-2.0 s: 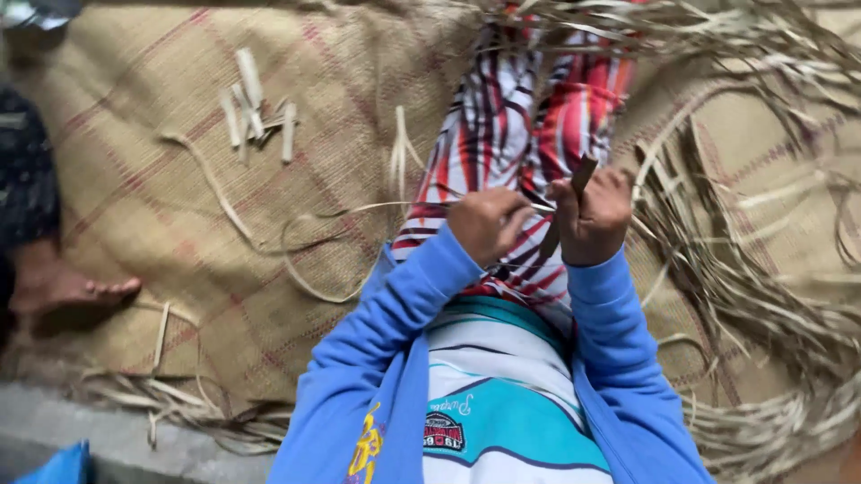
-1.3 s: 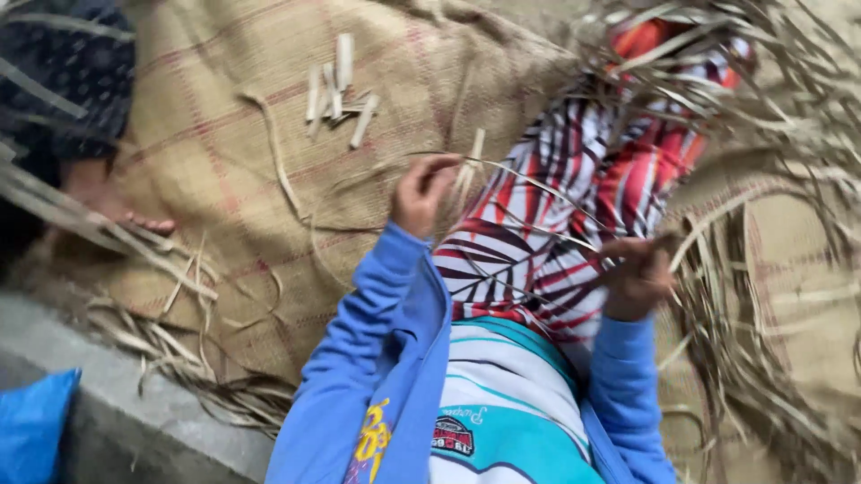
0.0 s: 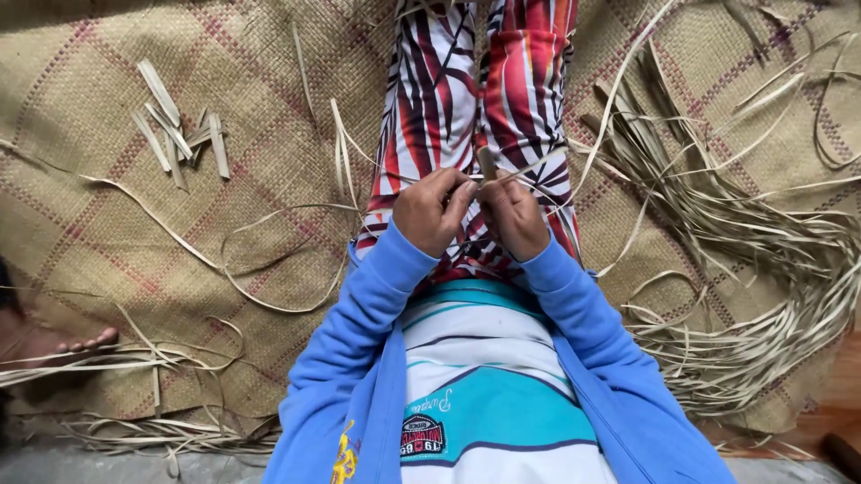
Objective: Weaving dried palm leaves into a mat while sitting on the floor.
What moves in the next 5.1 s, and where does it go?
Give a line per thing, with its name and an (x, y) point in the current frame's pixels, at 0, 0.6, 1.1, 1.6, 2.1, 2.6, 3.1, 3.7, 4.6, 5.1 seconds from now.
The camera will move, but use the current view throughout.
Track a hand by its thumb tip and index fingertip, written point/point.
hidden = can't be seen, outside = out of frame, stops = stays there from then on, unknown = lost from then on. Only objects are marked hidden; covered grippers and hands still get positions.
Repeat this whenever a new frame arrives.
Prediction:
flat wooden scraper stick: (491, 177) (488, 187) (561, 164) (563, 160) (534, 175) (565, 154) (654, 123) (471, 203) (467, 204) (547, 186)
dried palm leaf split into long strips: (476, 183) (479, 192) (497, 197) (499, 193) (487, 199) (496, 194) (504, 178) (461, 196) (462, 211) (456, 210)
left hand: (473, 183)/(471, 188) (479, 194)/(477, 200) (465, 201)/(463, 213) (467, 198)/(465, 215) (479, 199)/(477, 211) (475, 202)/(475, 211) (448, 203)/(449, 216) (455, 199)/(459, 212) (467, 221)/(465, 220) (384, 220)/(383, 220)
right hand: (494, 176)/(481, 197) (495, 193)/(489, 219) (567, 176)/(569, 188) (552, 173)/(539, 195) (502, 200)/(496, 195) (550, 163)/(523, 165) (646, 101)/(640, 114) (472, 198)/(465, 224) (476, 208)/(479, 244) (554, 187)/(549, 229)

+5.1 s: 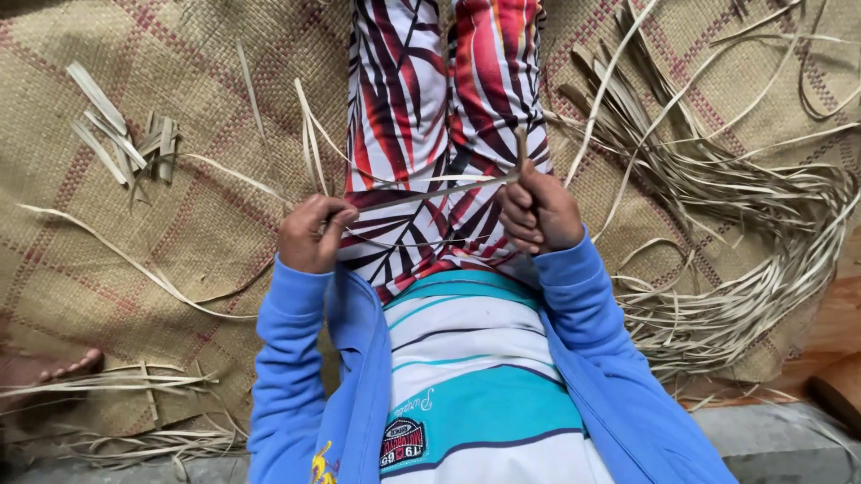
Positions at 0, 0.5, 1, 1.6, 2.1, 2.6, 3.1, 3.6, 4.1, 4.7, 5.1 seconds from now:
flat wooden scraper stick: (522, 159) (446, 201) (543, 171) (442, 196) (530, 248) (532, 224) (425, 162) (541, 151) (499, 164) (453, 179) (604, 178)
dried palm leaf split into long strips: (430, 194) (441, 214) (428, 196) (431, 204) (424, 197) (400, 180) (411, 182) (436, 175) (434, 167) (440, 199) (461, 184)
left hand: (357, 212)/(356, 212) (443, 220)/(441, 220) (345, 209)/(341, 208) (422, 209)/(416, 206) (356, 169)/(354, 171) (310, 150)/(316, 156) (403, 193)/(408, 182) (347, 185)/(347, 190) (334, 159)/(334, 168) (431, 202)/(432, 208) (367, 175)/(366, 182)
right hand: (529, 159)/(529, 205) (455, 207)/(465, 243) (558, 160)/(551, 209) (452, 201)/(462, 237) (536, 252)/(538, 291) (535, 226)/(546, 257) (429, 167)/(439, 207) (548, 149)/(547, 198) (544, 282)/(556, 258) (464, 182)/(474, 222) (629, 177)/(609, 233)

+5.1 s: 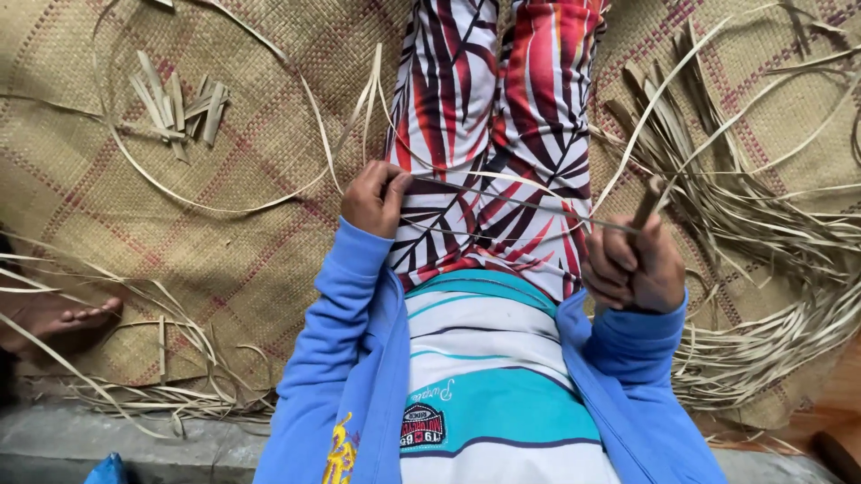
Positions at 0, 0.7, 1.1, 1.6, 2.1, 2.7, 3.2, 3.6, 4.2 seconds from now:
flat wooden scraper stick: (644, 212) (550, 215) (530, 269) (644, 239) (615, 212) (586, 184) (488, 219) (465, 194) (649, 114)
dried palm leaf split into long strips: (498, 196) (388, 97) (519, 166) (570, 201) (513, 101) (511, 144) (557, 175) (549, 167) (507, 165)
left hand: (404, 174)/(401, 180) (390, 92)/(374, 81) (525, 217)/(532, 195) (475, 216)/(486, 207) (415, 125)/(427, 112) (472, 164)/(472, 150) (470, 205)/(461, 224) (455, 210)/(458, 194) (366, 183)/(370, 184)
right hand: (671, 215)/(640, 266) (545, 240)/(541, 258) (541, 189)/(506, 204) (677, 144)/(658, 148) (790, 164)/(771, 145) (555, 181)/(520, 162) (486, 207)/(478, 178) (472, 188)/(484, 187) (642, 109)/(639, 116)

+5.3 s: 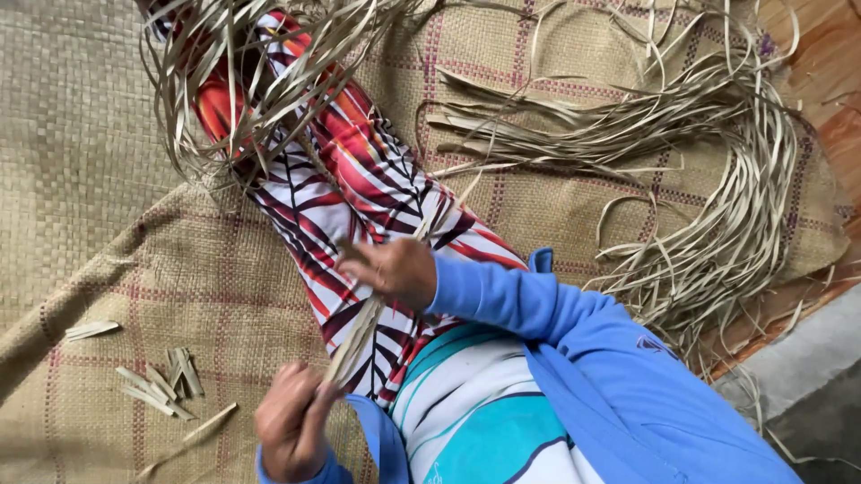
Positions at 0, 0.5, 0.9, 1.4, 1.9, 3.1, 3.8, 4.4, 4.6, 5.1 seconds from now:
flat wooden scraper stick: (352, 253) (401, 166) (340, 264) (341, 284) (501, 60) (349, 271) (408, 150) (367, 316) (320, 349) (362, 234)
dried palm leaf split into long strips: (361, 329) (308, 331) (427, 226) (434, 236) (404, 243) (383, 320) (348, 337) (407, 243) (398, 268) (324, 359)
right hand: (348, 266)/(347, 259) (391, 178)/(404, 171) (340, 269)/(341, 253) (343, 289)/(341, 270) (482, 65)/(487, 48) (348, 283)/(368, 279) (402, 157)/(424, 168) (337, 318)/(335, 311) (317, 364)/(304, 344) (359, 242)/(359, 236)

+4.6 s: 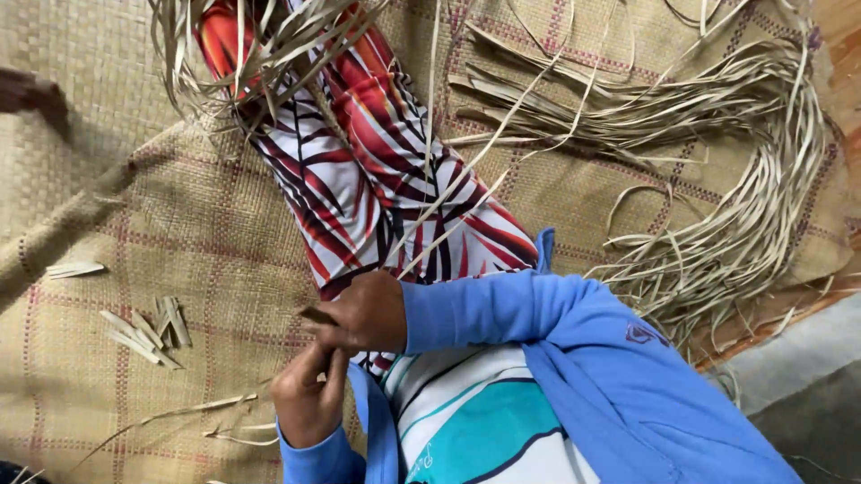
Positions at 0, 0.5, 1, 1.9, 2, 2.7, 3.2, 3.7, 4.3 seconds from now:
flat wooden scraper stick: (323, 317) (375, 201) (390, 173) (492, 70) (541, 39) (372, 238) outside (371, 255) (535, 21)
dried palm leaf split into long strips: (410, 242) (323, 326) (351, 286) (418, 207) (404, 206) (384, 268) (392, 229) (374, 231) (382, 223)
left hand: (341, 352)/(341, 345) (255, 424)/(258, 417) (234, 418)/(224, 406) (358, 287)/(362, 286) (360, 283)/(362, 281) (385, 290)/(390, 299) (359, 310)/(365, 310) (384, 295)/(385, 292) (367, 310)/(370, 309)
right hand: (318, 332)/(306, 309) (371, 209)/(371, 201) (376, 195)/(404, 193) (480, 72)/(498, 55) (511, 35)/(516, 41) (359, 240)/(390, 252) outside (364, 260)/(373, 260) (517, 21)/(532, 58)

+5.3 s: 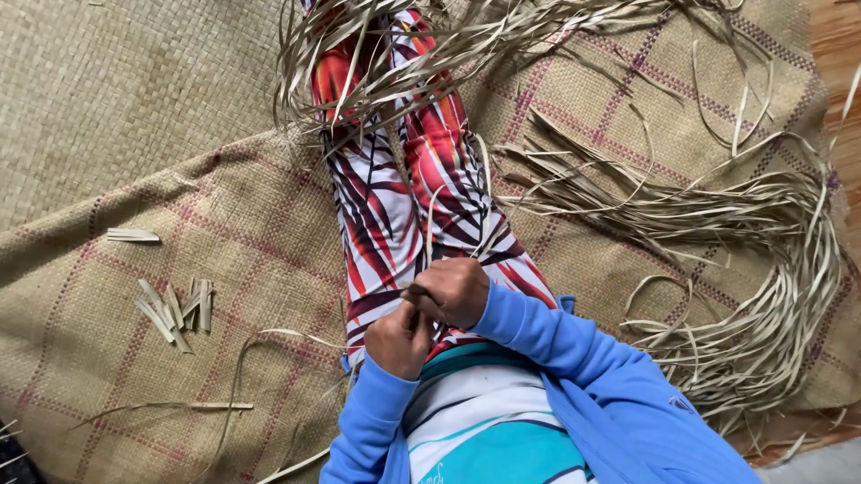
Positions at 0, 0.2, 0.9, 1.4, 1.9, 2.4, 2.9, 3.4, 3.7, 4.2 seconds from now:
flat wooden scraper stick: (420, 290) (424, 259) (469, 255) (421, 235) (566, 95) (441, 286) (511, 278) (436, 261) (539, 125) (413, 299)
dried palm leaf split into long strips: (429, 255) (426, 283) (448, 297) (434, 290) (450, 306) (433, 254) (438, 259) (441, 303) (454, 277) (445, 260)
left hand: (423, 304)/(422, 323) (430, 310)/(427, 324) (425, 326)/(422, 329) (430, 325)/(429, 329) (386, 384)/(399, 390) (431, 316)/(430, 320) (412, 303)/(412, 312) (437, 322)/(435, 324) (424, 352)/(428, 353) (425, 339)/(431, 324)
right hand: (408, 294)/(425, 294) (414, 260)/(437, 268) (461, 239)/(465, 248) (411, 242)/(413, 233) (554, 91)/(560, 114) (422, 280)/(446, 291) (479, 270)/(482, 266) (423, 258)/(440, 262) (531, 121)/(535, 144) (406, 306)/(415, 303)

